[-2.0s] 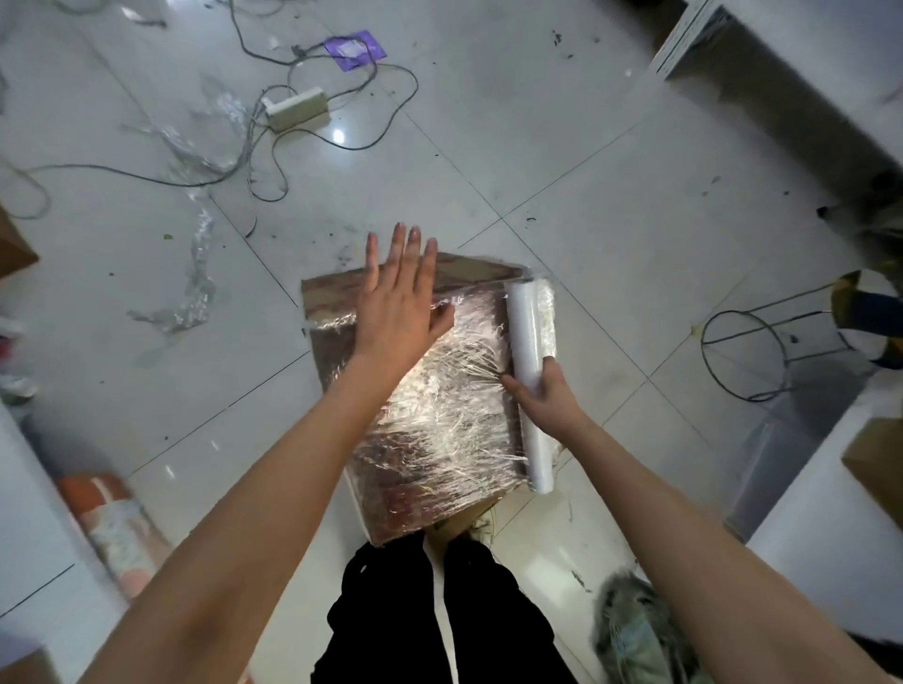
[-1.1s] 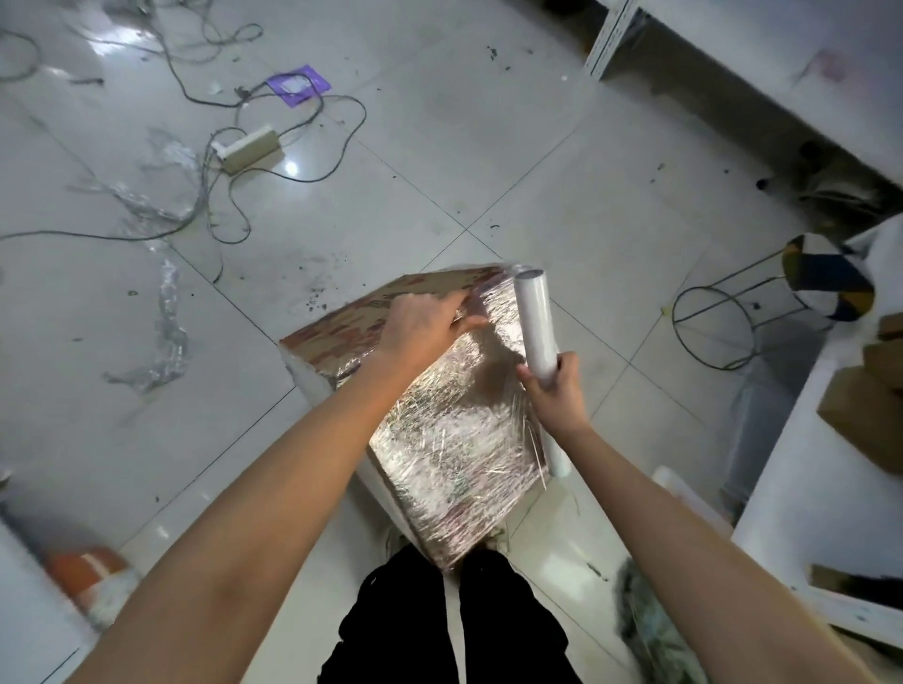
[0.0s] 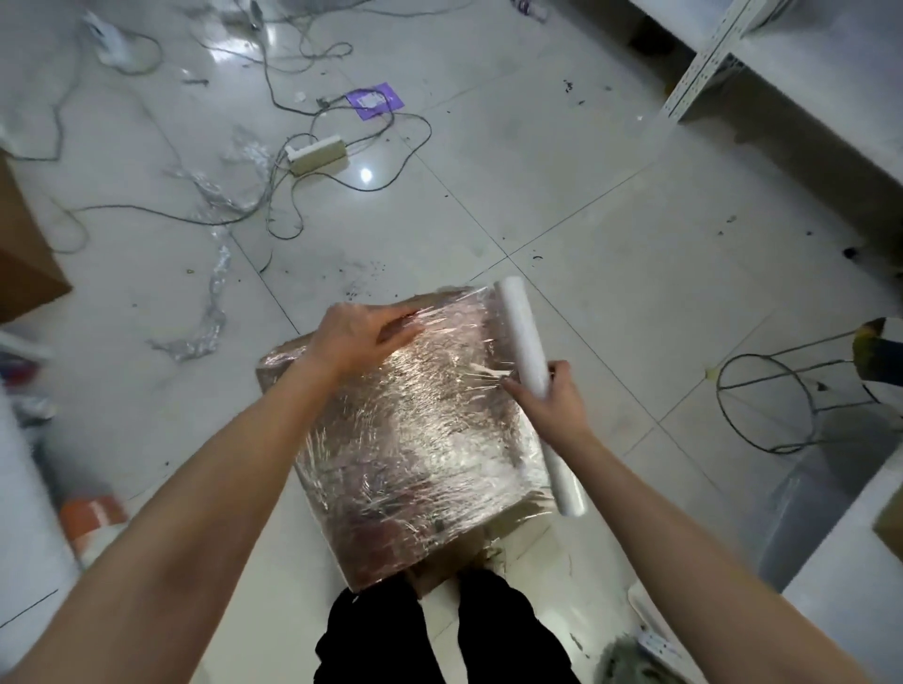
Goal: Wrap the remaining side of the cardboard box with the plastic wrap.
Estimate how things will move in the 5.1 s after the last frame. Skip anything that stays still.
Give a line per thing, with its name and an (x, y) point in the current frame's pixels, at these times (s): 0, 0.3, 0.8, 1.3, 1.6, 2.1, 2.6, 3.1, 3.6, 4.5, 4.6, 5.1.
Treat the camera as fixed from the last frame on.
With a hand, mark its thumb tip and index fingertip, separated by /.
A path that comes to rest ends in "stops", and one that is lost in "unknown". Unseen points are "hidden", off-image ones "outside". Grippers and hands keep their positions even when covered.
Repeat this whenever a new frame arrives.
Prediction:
roll of plastic wrap: (539, 395) (533, 377) (532, 379) (539, 370) (539, 367) (536, 365) (525, 365) (520, 362) (521, 364) (515, 352) (517, 353) (532, 369)
left hand: (421, 323)/(416, 300) (411, 321)/(404, 306) (405, 320)/(393, 316) (400, 317)/(396, 321) (401, 312)/(386, 327) (401, 319)/(388, 336) (432, 335)/(405, 294) (495, 345)/(481, 299) (521, 385)/(506, 342) (549, 465)/(554, 420) (551, 455)/(549, 408) (445, 392)/(383, 345)
right hand: (504, 381)/(539, 373) (499, 373)/(526, 369) (510, 357)/(532, 378) (511, 349)/(527, 365) (521, 333)/(531, 370) (515, 343)/(530, 356) (509, 348)/(523, 368) (505, 343)/(515, 365) (507, 347)/(523, 363) (501, 341)/(510, 358) (502, 341)/(513, 357) (514, 351)/(530, 371)

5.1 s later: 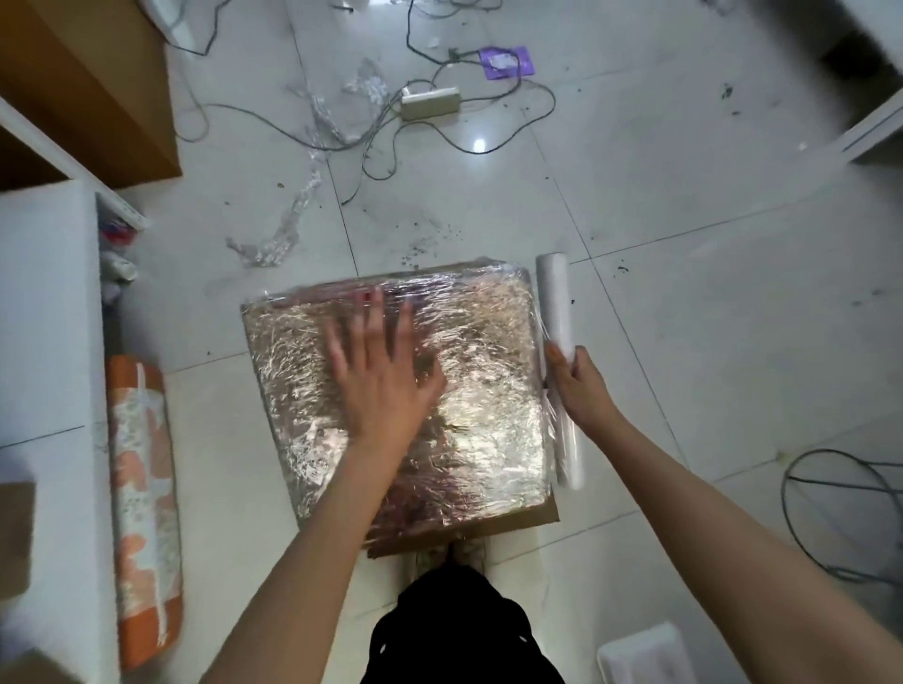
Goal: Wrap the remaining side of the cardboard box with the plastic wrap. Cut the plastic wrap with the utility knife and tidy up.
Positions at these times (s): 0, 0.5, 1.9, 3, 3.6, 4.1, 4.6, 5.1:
printed cardboard box wrapped in film: (405, 399) (403, 422) (460, 354) (468, 324) (481, 372) (473, 371) (478, 369) (476, 361)
roll of plastic wrap: (562, 369) (555, 389) (593, 384) (599, 333) (596, 333) (589, 358) (593, 358) (590, 350)
left hand: (451, 359)/(397, 283) (392, 360)/(372, 286) (531, 314)/(514, 244) (623, 255)/(606, 239) (627, 263)/(610, 247) (630, 286)/(622, 268) (633, 295)/(627, 278) (634, 282)/(626, 265)
right hand: (548, 342)/(560, 371) (546, 359)/(554, 387) (569, 376)/(582, 368) (629, 381)/(620, 382) (505, 498)/(498, 506) unknown

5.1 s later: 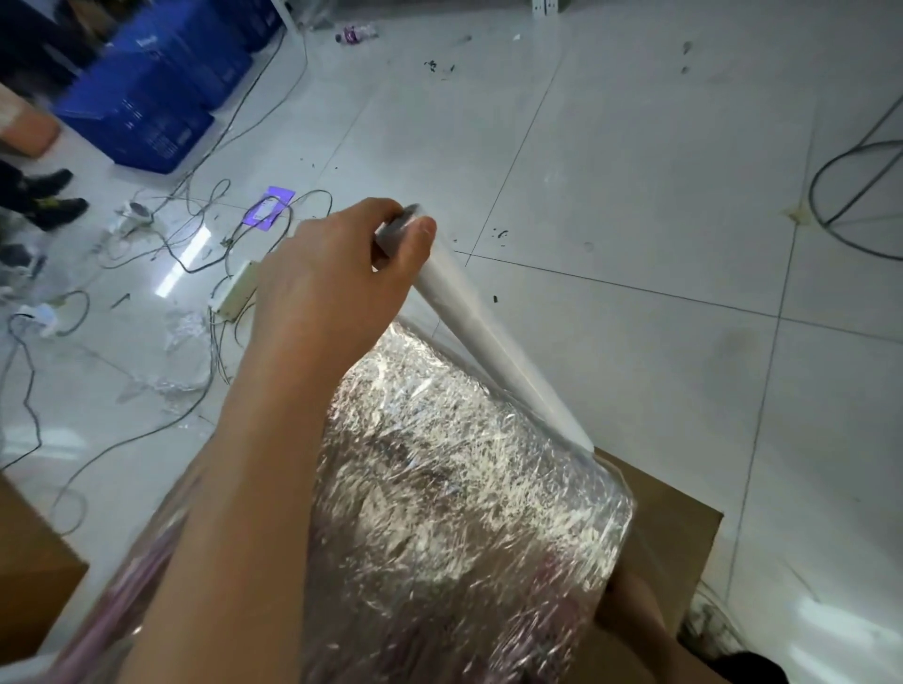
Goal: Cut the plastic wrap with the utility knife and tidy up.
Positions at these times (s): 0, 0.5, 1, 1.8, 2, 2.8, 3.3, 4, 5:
printed cardboard box wrapped in film: (367, 529) (356, 549) (344, 556) (269, 529) (251, 525) (242, 542) (240, 549) (220, 551) (242, 574)
roll of plastic wrap: (494, 341) (504, 345) (509, 351) (467, 325) (454, 314) (457, 322) (466, 326) (473, 319) (509, 327)
black utility knife: hidden (635, 557) (639, 475) (733, 398) (742, 421) (636, 390) (611, 344) (494, 233) (553, 232)
left hand: (427, 210)/(410, 208) (435, 216)/(419, 217) (441, 221)/(424, 222) (416, 206)/(401, 207) (405, 199)/(392, 201) (409, 201)/(400, 210) (413, 208)/(413, 208) (440, 224)/(439, 198) (446, 251)/(486, 241)
right hand: (591, 590)/(595, 593) (611, 552)/(619, 558) (658, 488)/(655, 493) (755, 354)/(763, 370) (744, 320)/(734, 341) (622, 397)/(588, 366) (618, 381)/(578, 368) (453, 313)/(481, 285) (512, 321)/(512, 277)

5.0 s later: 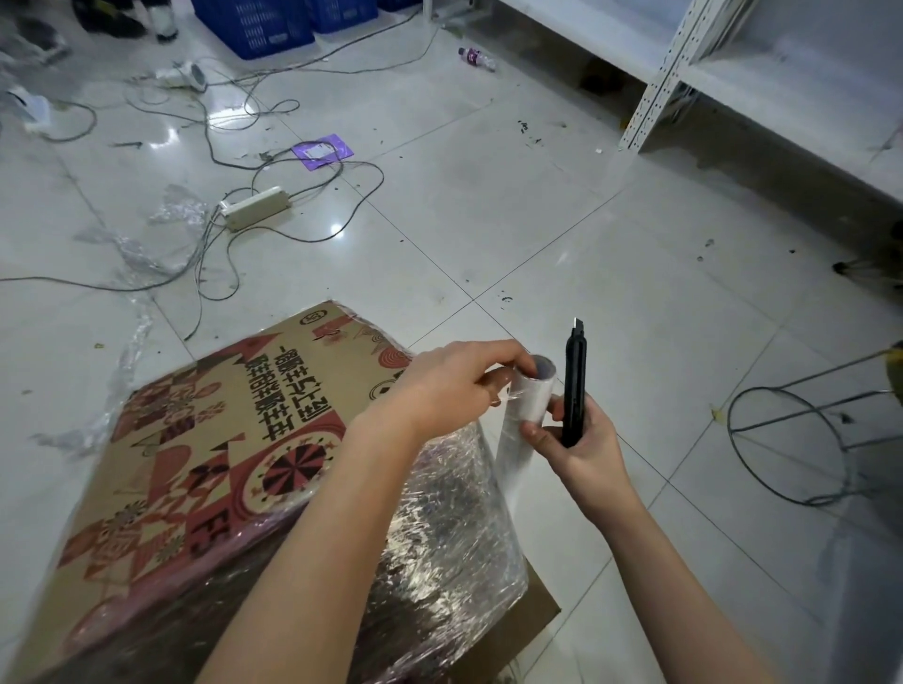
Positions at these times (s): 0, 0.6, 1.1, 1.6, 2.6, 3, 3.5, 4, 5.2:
printed cardboard box wrapped in film: (275, 508) (294, 511) (308, 522) (313, 541) (315, 551) (313, 550) (312, 548) (315, 545) (323, 546)
roll of plastic wrap: (519, 430) (538, 443) (577, 495) (580, 530) (559, 533) stops
black utility knife: (574, 385) (586, 411) (614, 481) (602, 508) (621, 630) (593, 608) (578, 591) (577, 593) (617, 625)
left hand: (510, 366)/(538, 376) (532, 397)/(550, 400) (581, 479)/(595, 456) (550, 540)/(582, 520) (555, 531)/(553, 532) (539, 557)/(555, 532) (533, 547)/(552, 529) (536, 541)/(552, 526) (554, 529)/(556, 523)
right hand: (519, 423)/(534, 396) (533, 450)/(556, 434) (570, 524)/(586, 506) (554, 537)/(567, 514) (628, 667)/(616, 658) (606, 638)/(602, 634) (593, 622)/(602, 625) (594, 622)/(603, 626) (634, 656)/(632, 643)

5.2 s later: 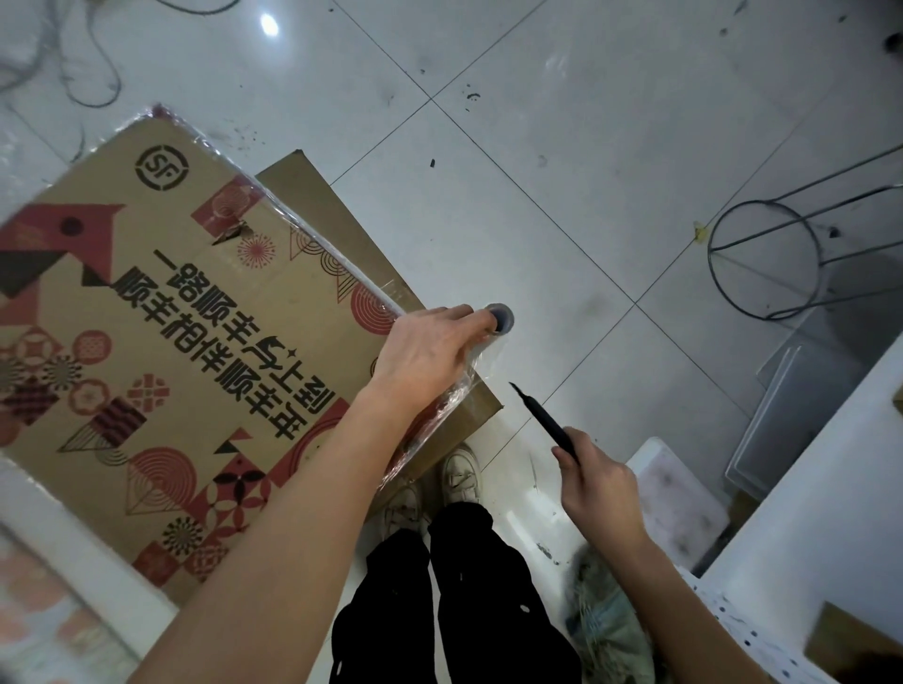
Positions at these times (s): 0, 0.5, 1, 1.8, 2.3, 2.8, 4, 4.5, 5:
black utility knife: (547, 423) (519, 401) (507, 386) (503, 383) (537, 408) (547, 430) (531, 418) (527, 412) (515, 416)
left hand: (481, 333)/(487, 328) (472, 333)/(487, 328) (462, 338)/(490, 322) (463, 339)/(490, 319) (475, 335)/(499, 310) (471, 338)/(500, 311) (462, 337)/(492, 313) stops
right hand: (560, 447)/(561, 437) (535, 420)/(537, 413) (525, 407)/(527, 402) (521, 404)/(523, 397) (549, 431)/(549, 421) (557, 454)/(558, 445) (545, 438)/(547, 437) (539, 432)/(544, 431) (526, 436)/(528, 433)

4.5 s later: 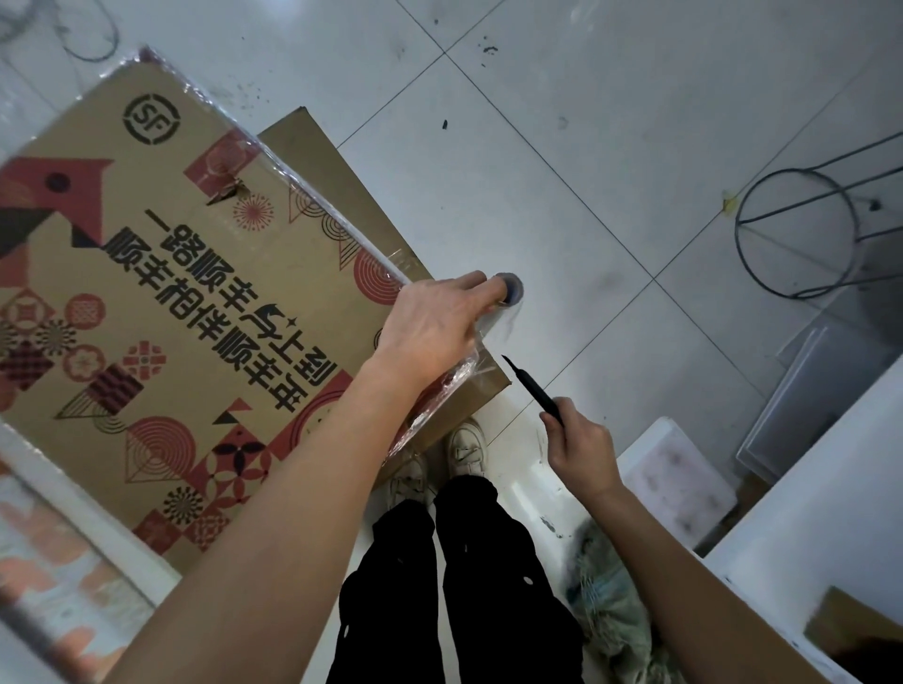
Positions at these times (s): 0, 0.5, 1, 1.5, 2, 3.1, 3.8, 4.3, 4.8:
printed cardboard box wrapped in film: (190, 322) (187, 323) (187, 323) (189, 325) (187, 326) (194, 331) (193, 336) (184, 339) (188, 350)
black utility knife: (536, 391) (524, 394) (534, 407) (510, 405) (486, 410) (426, 427) hidden hidden hidden
left hand: (470, 311)/(503, 286) (466, 314)/(500, 291) (470, 309)/(504, 282) (473, 304)/(504, 280) (470, 305)/(503, 284) (480, 313)/(504, 287) (484, 304)/(505, 287) (488, 309)/(511, 290) (506, 323)/(512, 265)
right hand: (548, 411)/(553, 411) (535, 416)/(537, 412) (534, 421)/(538, 426) (507, 423)/(500, 431) (474, 431)/(466, 437) (408, 427)/(414, 434) (399, 435)/(405, 442) (507, 355)/(527, 313) (484, 346)/(486, 310)

